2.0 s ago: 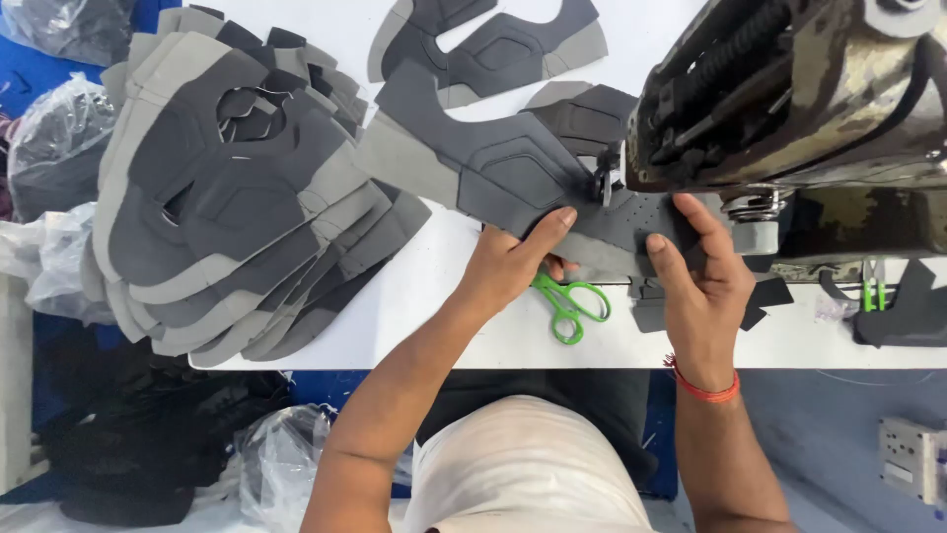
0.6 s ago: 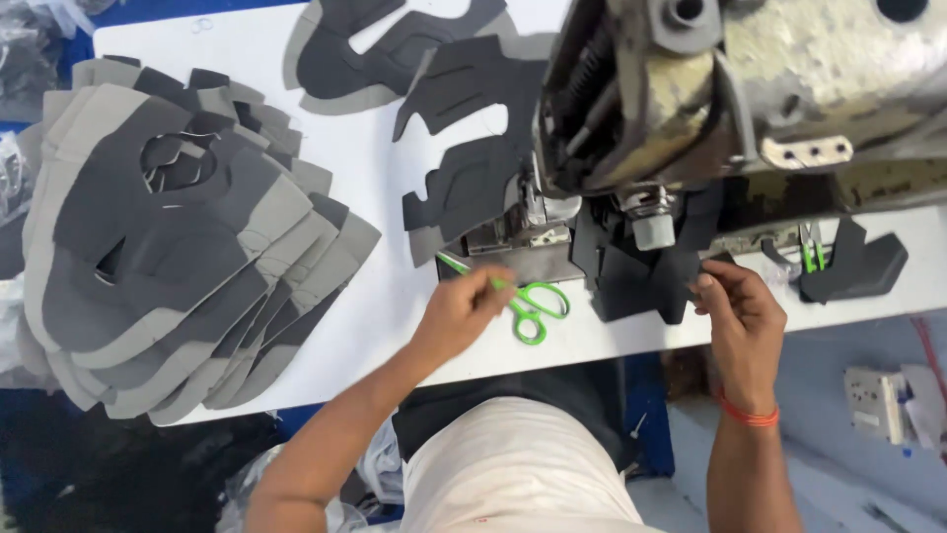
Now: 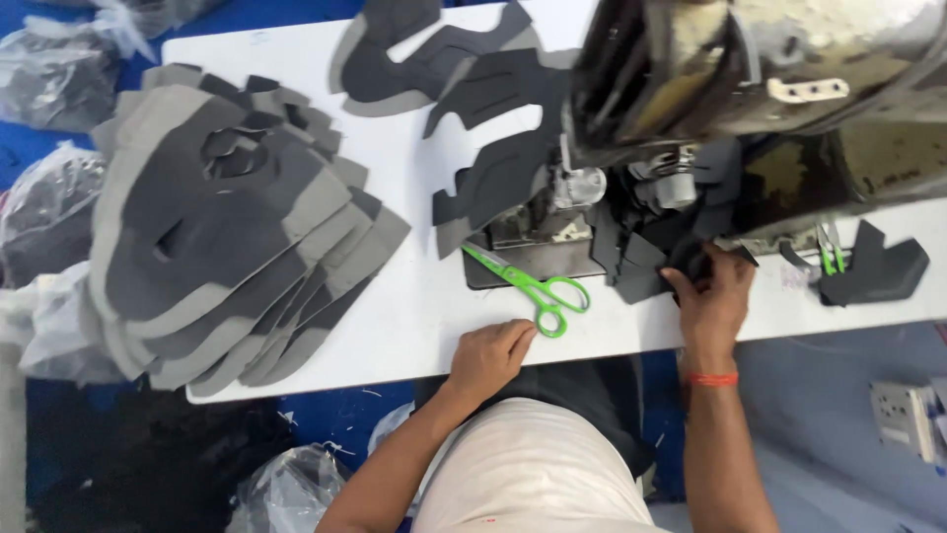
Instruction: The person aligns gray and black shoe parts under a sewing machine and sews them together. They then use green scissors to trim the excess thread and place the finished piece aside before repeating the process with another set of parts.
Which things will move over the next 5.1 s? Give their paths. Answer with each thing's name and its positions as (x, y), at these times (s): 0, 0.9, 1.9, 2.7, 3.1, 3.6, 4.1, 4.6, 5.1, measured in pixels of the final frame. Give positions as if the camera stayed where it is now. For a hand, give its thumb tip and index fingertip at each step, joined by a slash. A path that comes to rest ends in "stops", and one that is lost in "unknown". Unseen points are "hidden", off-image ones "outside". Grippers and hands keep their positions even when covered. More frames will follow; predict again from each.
gray and black shoe upper: (204, 207) (204, 207) (204, 207) (204, 207) (204, 207) (195, 204) (127, 248) (560, 310) (587, 292)
small black overlay patch: (695, 264) (700, 265) (648, 278) (612, 284) (594, 290) (561, 295) (505, 350) (636, 327) (760, 293)
left hand: (531, 333)/(527, 327) (266, 236)/(259, 234) (181, 208)/(171, 222) (118, 272)/(118, 270) (245, 350)/(251, 372) (159, 222)/(118, 228) (91, 221)/(50, 214) (477, 364)/(476, 324) (559, 322)/(561, 299)
right hand: (662, 272)/(704, 243) (724, 310)/(728, 312) (678, 308)/(671, 299) (635, 309)/(626, 301) (619, 314)/(611, 306) (593, 334)/(594, 300) (553, 363)/(539, 355) (614, 348)/(617, 337) (765, 354)/(770, 354)

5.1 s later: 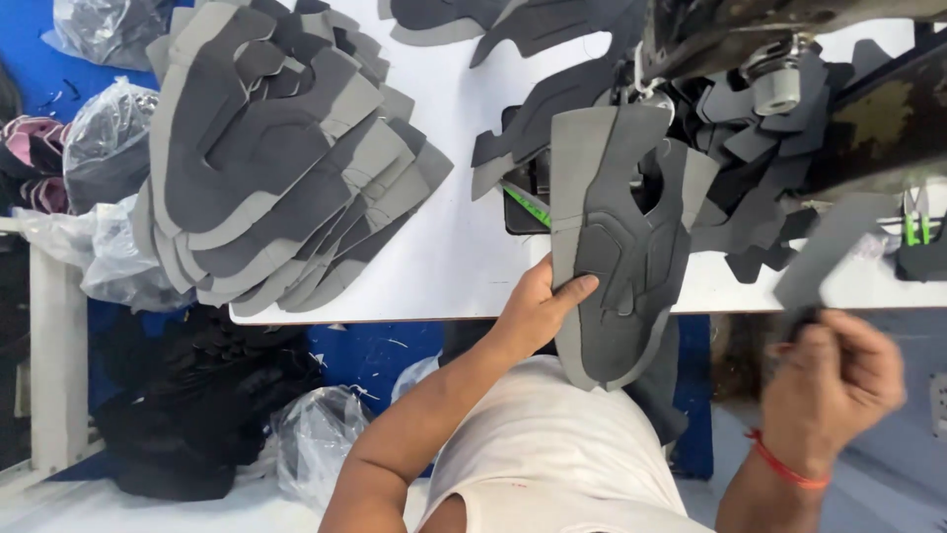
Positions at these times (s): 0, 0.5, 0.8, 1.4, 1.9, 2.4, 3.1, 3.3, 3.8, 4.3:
gray and black shoe upper: (624, 252) (602, 266) (591, 251) (601, 247) (593, 258) (582, 264) (588, 269) (601, 277) (627, 292) (626, 292)
small black overlay patch: (823, 259) (793, 218) (646, 269) (592, 273) (577, 278) (569, 271) (571, 286) (547, 271) (555, 252) (555, 250)
left hand: (593, 279)/(596, 256) (578, 304)/(579, 272) (571, 298)/(576, 265) (585, 308)/(582, 273) (564, 313)/(568, 274) (559, 300)/(557, 263) (576, 333)/(575, 311) (568, 318)/(568, 306) (579, 298)/(572, 279) (579, 296)/(571, 279)
right hand: (819, 326)/(825, 326) (787, 269)/(804, 259) (678, 320)/(689, 296) (601, 340)/(606, 311) (663, 304)/(653, 273) (611, 318)/(609, 292) (610, 340)/(612, 306) (685, 299)/(741, 265) (665, 307)/(688, 276) (665, 305)/(687, 274)

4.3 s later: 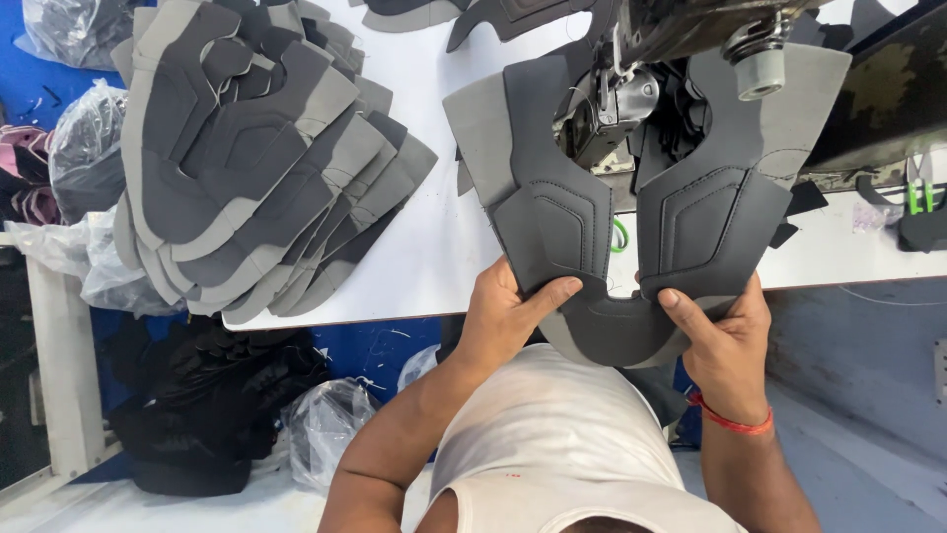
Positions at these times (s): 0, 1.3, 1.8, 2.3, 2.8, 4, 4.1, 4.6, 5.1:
gray and black shoe upper: (621, 281) (586, 245) (648, 242) (662, 249) (641, 264) (622, 230) (620, 223) (626, 206) (627, 196)
small black overlay patch: (547, 237) (572, 263) (626, 268) (644, 265) (631, 275) (618, 215) (616, 208) (619, 164) (613, 146)
left hand: (574, 285)/(566, 267) (570, 310)/(567, 278) (621, 321)/(611, 264) (630, 286)/(601, 252) (601, 250)/(550, 269) (586, 178)/(557, 199) (586, 166)/(566, 187) (589, 135)/(553, 148) (589, 136)/(551, 135)
right hand: (666, 291)/(689, 257) (606, 315)/(611, 295) (648, 324)/(661, 310) (664, 324)/(682, 311) (653, 332)/(675, 293) (640, 281)/(662, 233) (641, 272)/(666, 219) (645, 228)/(674, 153) (641, 197)/(668, 123)

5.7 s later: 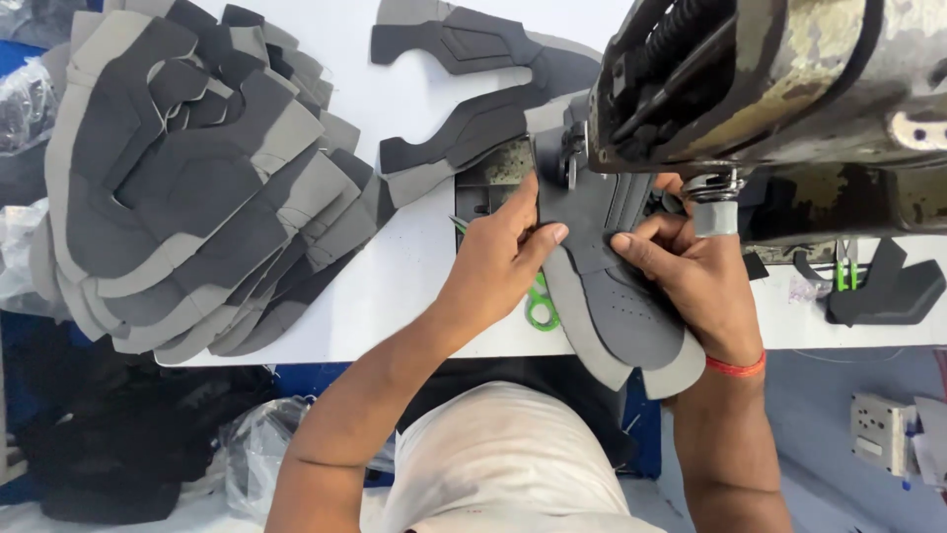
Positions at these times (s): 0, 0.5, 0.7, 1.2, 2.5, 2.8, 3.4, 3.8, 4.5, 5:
gray and black shoe upper: (610, 249) (594, 239) (565, 238) (555, 224) (559, 219) (574, 224) (577, 225) (578, 196) (585, 186) (579, 182)
small black overlay patch: (595, 204) (597, 201) (605, 197) (611, 189) hidden hidden hidden (543, 113) (535, 113) (520, 111)
left hand: (561, 229)/(538, 166) (563, 189)/(558, 117) (550, 174)/(587, 112) (570, 209)/(569, 147) (561, 176)/(582, 101) (567, 168)/(577, 93) (554, 157)/(569, 121) (555, 194)/(543, 125) (570, 186)/(533, 125) (562, 185)/(518, 146)
right hand: (621, 238)/(654, 182) (605, 228)/(628, 197) (583, 227)/(608, 193) (588, 214)/(616, 189) (611, 303)/(608, 318) (653, 293)/(554, 364) (582, 282)/(564, 267) (674, 256)/(658, 235) (660, 208)/(675, 184) (679, 176)/(694, 159)

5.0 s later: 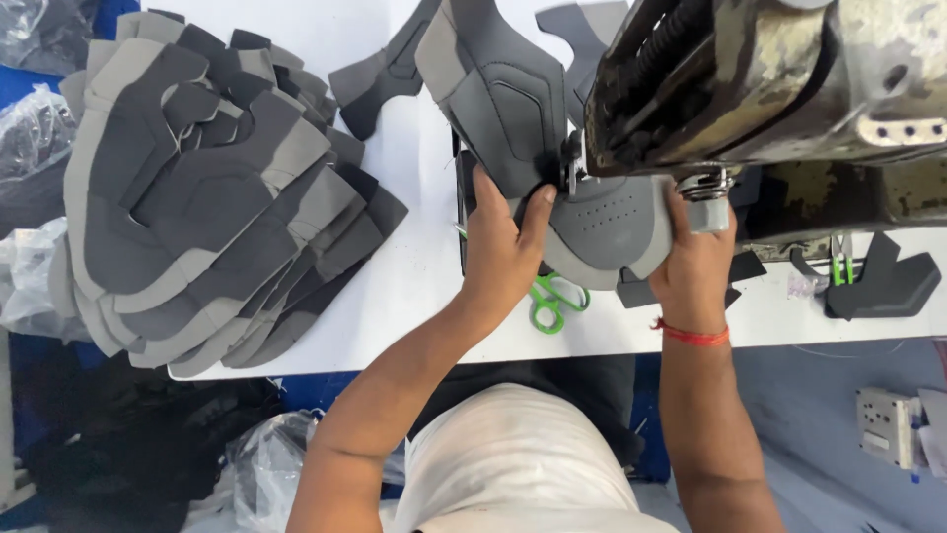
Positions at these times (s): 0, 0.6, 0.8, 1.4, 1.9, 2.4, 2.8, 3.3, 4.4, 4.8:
green scissors: (547, 296) (524, 293) (528, 322) (451, 315) (472, 297) (522, 294) (534, 306) stops
gray and black shoe upper: (388, 74) (401, 70) (411, 119) (363, 193) (358, 191) hidden hidden hidden hidden hidden
gray and black shoe upper: (562, 192) (558, 204) (558, 204) (558, 204) (558, 204) (558, 204) (553, 195) (528, 201) (525, 161) (525, 161)
small black overlay patch: (506, 130) (506, 134) (506, 134) (506, 134) (506, 134) (506, 134) (501, 159) (492, 194) hidden hidden
small black overlay patch: hidden hidden hidden hidden hidden hidden hidden hidden (717, 287) (722, 267)
left hand: (549, 197)/(507, 162) (463, 90)/(460, 61) (376, 35)/(370, 6) (363, 230)/(327, 174) (355, 229)/(322, 180) (456, 137)/(442, 152) (547, 197)/(550, 196) (548, 220)/(556, 230) (540, 285)/(540, 282) (503, 352)/(504, 338)
right hand: (659, 185)/(672, 169) (550, 327)/(563, 303) (559, 362)/(557, 359) (571, 376)/(470, 387) (536, 379)/(505, 367) (551, 331)/(563, 304) (624, 271)/(661, 216) (635, 225)/(659, 186) (738, 280)/(737, 271) (703, 276)/(739, 251)

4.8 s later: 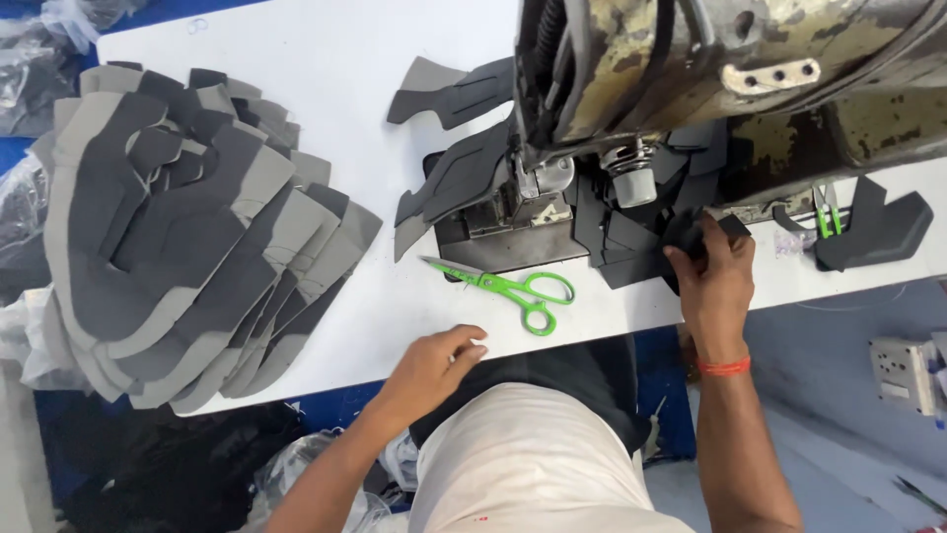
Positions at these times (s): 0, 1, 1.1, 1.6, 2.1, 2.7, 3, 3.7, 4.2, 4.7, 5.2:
gray and black shoe upper: (155, 230) (167, 230) (170, 227) (80, 291) (536, 328) (584, 295) (592, 294) (585, 288) (534, 296) stops
small black overlay patch: (687, 241) (670, 283) (648, 285) (491, 354) (618, 347) (649, 296) (579, 296) (566, 301) (506, 308) stops
left hand: (477, 351)/(478, 338) (127, 257)/(34, 230) (132, 257)/(28, 227) (25, 283)/(8, 280) (440, 379)/(437, 339) (548, 315)/(559, 313) (547, 313)/(548, 322) (553, 337)/(550, 312) (492, 334)/(489, 315) (510, 352)/(498, 317) (507, 358)/(500, 315)
right hand: (670, 253)/(701, 223) (684, 320)/(680, 307) (661, 331)/(654, 314) (521, 396)/(511, 383) (587, 375)/(581, 355) (655, 335)/(665, 308) (575, 351)/(577, 321) (567, 361)/(570, 331) (555, 353)/(538, 313) (541, 365)/(541, 316) (545, 360)/(549, 320)

